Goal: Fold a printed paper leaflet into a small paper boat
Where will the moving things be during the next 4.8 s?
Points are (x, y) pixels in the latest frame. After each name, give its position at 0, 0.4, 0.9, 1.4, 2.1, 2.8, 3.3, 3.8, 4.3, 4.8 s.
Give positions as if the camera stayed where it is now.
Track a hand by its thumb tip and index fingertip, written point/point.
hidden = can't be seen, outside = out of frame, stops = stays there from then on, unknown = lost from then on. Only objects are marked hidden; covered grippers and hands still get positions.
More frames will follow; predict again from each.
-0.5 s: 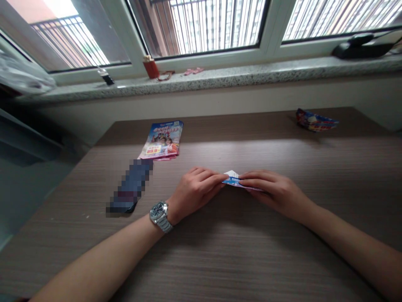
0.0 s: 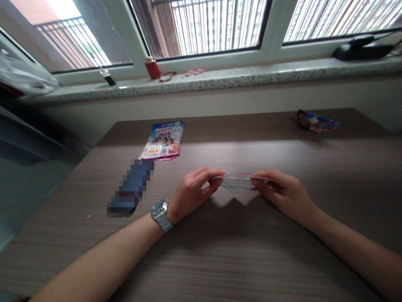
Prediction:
folded printed paper leaflet: (237, 182) (238, 188) (237, 193) (236, 196) (238, 197) (237, 194) (238, 199) (237, 202) (236, 198) (236, 202)
left hand: (220, 183)/(225, 176) (221, 185)/(222, 181) (221, 187)/(224, 182) (228, 197)/(233, 190) (228, 197)/(235, 189) (230, 190)/(230, 190) (234, 191)/(233, 193) (234, 192)/(232, 196) (232, 191)/(230, 194) (234, 194)/(232, 197)
right hand: (255, 185)/(249, 184) (251, 184)/(247, 182) (249, 199)/(240, 183) (249, 199)/(240, 193) (247, 196)/(243, 191) (248, 192)/(243, 185) (245, 193)/(242, 194) (244, 196)/(242, 197) (246, 192)/(244, 195) (245, 194)/(243, 199)

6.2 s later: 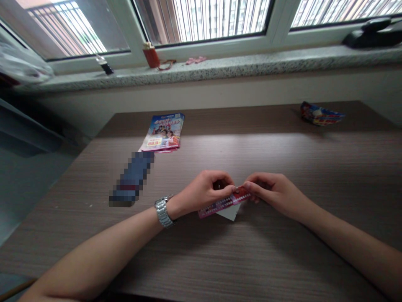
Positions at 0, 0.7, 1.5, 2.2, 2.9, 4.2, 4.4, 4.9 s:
folded printed paper leaflet: (229, 203) (227, 205) (227, 206) (231, 199) (237, 188) (241, 183) (242, 180) (242, 179)
left hand: (236, 190)/(233, 193) (239, 191)/(236, 194) (239, 190)/(235, 194) (236, 188)/(233, 191) (231, 180)/(229, 184) (228, 175)/(226, 180) (226, 170)/(227, 175) (225, 171)/(223, 175)
right hand: (244, 185)/(245, 194) (242, 191)/(242, 194) (242, 190)/(241, 196) (247, 181)/(246, 188) (250, 179)/(249, 186) (251, 176)/(251, 181) stops

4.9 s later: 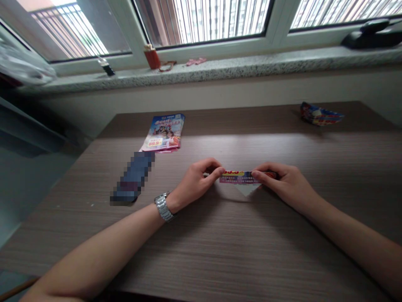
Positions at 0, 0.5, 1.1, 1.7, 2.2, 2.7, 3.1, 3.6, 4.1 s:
left hand: (225, 171)/(223, 175) (221, 171)/(222, 171) (234, 197)/(240, 178) (237, 207)/(246, 192) (231, 189)/(240, 171) (226, 183)/(237, 170) stops
right hand: (252, 174)/(252, 179) (252, 175)/(247, 174) (251, 175)/(245, 171) (248, 179)/(238, 173) (244, 181)/(236, 175) (239, 178)/(238, 179) (233, 174)/(237, 177) (234, 182)/(237, 184) (236, 196)/(237, 194)

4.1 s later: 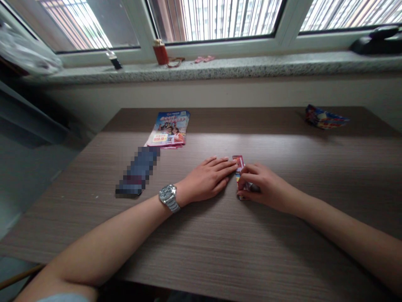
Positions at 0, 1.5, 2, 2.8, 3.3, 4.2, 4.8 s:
folded printed paper leaflet: (242, 179) (243, 180) (244, 180) (245, 180) (244, 179) (240, 171) (232, 171)
left hand: (229, 181)/(241, 168) (237, 212)/(244, 197) (238, 215)/(245, 197) (237, 214)/(245, 197) (237, 212)/(246, 197) (235, 194)/(236, 178) (229, 182)/(232, 167)
right hand: (239, 193)/(241, 191) (238, 173)/(238, 174) (234, 162)/(235, 164) (234, 155)/(236, 159) (246, 172)/(237, 168) (249, 173)/(239, 166) (245, 177)/(236, 174)

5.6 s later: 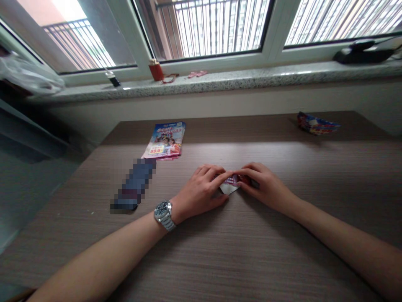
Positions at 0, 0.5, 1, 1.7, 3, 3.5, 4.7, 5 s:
left hand: (226, 195)/(235, 174) (226, 196)/(232, 171) (226, 194)/(232, 177) (223, 188)/(226, 179) (222, 189)/(226, 182) (223, 186)/(225, 182) (223, 183)/(221, 180) (224, 184)/(222, 180)
right hand: (239, 183)/(234, 176) (240, 185)/(237, 177) (255, 183)/(237, 185) (255, 194)/(236, 189) (246, 189)/(239, 186) (245, 188)/(241, 185) (240, 183)/(243, 176) (240, 183)/(239, 178)

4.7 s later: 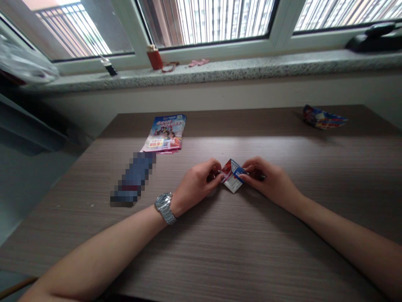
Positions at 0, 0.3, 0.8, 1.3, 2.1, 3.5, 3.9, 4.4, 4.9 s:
left hand: (223, 177)/(221, 174) (225, 178)/(223, 174) (225, 181)/(230, 174) (224, 179)/(226, 167) (224, 181)/(227, 167) (230, 190)/(232, 174) (231, 194)/(234, 176) (232, 196)/(237, 183) (230, 193)/(239, 186)
right hand: (241, 178)/(245, 171) (241, 177)/(240, 173) (241, 178)/(241, 173) (241, 181)/(237, 176) (240, 188)/(231, 180) (242, 182)/(234, 177) (242, 184)/(235, 181) (243, 184)/(236, 182) (244, 185)/(239, 186)

